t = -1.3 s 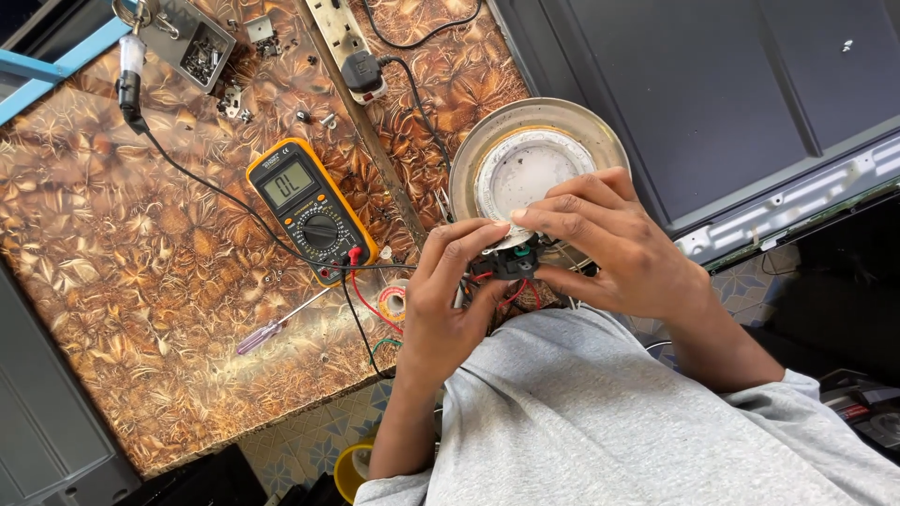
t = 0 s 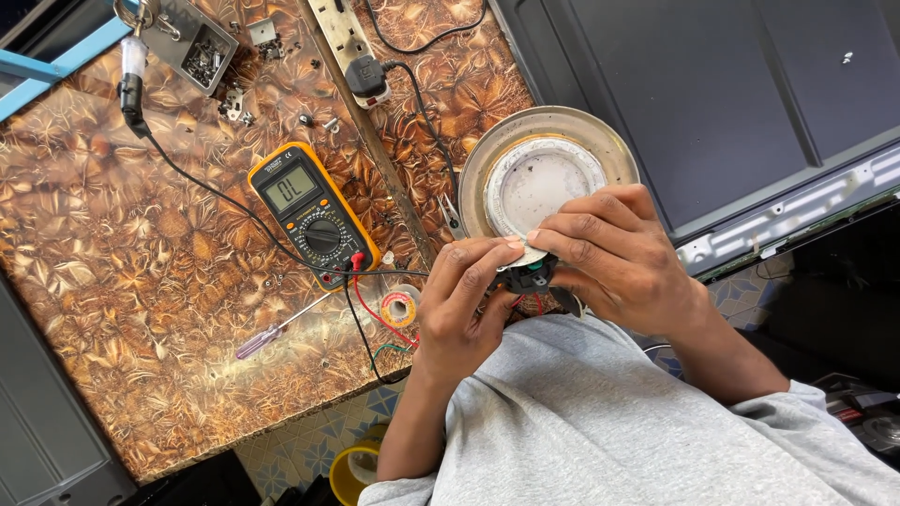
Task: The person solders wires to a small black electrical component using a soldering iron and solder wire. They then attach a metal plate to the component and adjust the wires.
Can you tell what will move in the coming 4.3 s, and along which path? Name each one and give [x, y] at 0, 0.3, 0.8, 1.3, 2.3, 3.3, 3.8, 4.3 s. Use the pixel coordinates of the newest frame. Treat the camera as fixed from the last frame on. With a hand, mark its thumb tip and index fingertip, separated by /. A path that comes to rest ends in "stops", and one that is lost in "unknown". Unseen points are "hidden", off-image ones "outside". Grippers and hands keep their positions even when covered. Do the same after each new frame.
black electrical component with wires: [529, 274] [536, 272] [541, 282] [541, 274] [541, 272] [547, 267] [551, 273] [521, 259]
small silver metal plate: [526, 254] [534, 248] [527, 258] [527, 251] [534, 251] [544, 246] [539, 255] hidden
left hand: [512, 285]/[516, 248] [536, 285]/[513, 249] [534, 296]/[522, 266] [539, 284]/[520, 258] [521, 282]/[519, 252] [543, 279]/[528, 236] [562, 284]/[533, 251] [527, 287]/[507, 239]
right hand: [549, 275]/[534, 239] [551, 269]/[539, 236] [555, 280]/[534, 258] [555, 275]/[538, 247] [557, 272]/[548, 240] [555, 275]/[553, 231] [563, 291]/[553, 236] [663, 326]/[643, 286]

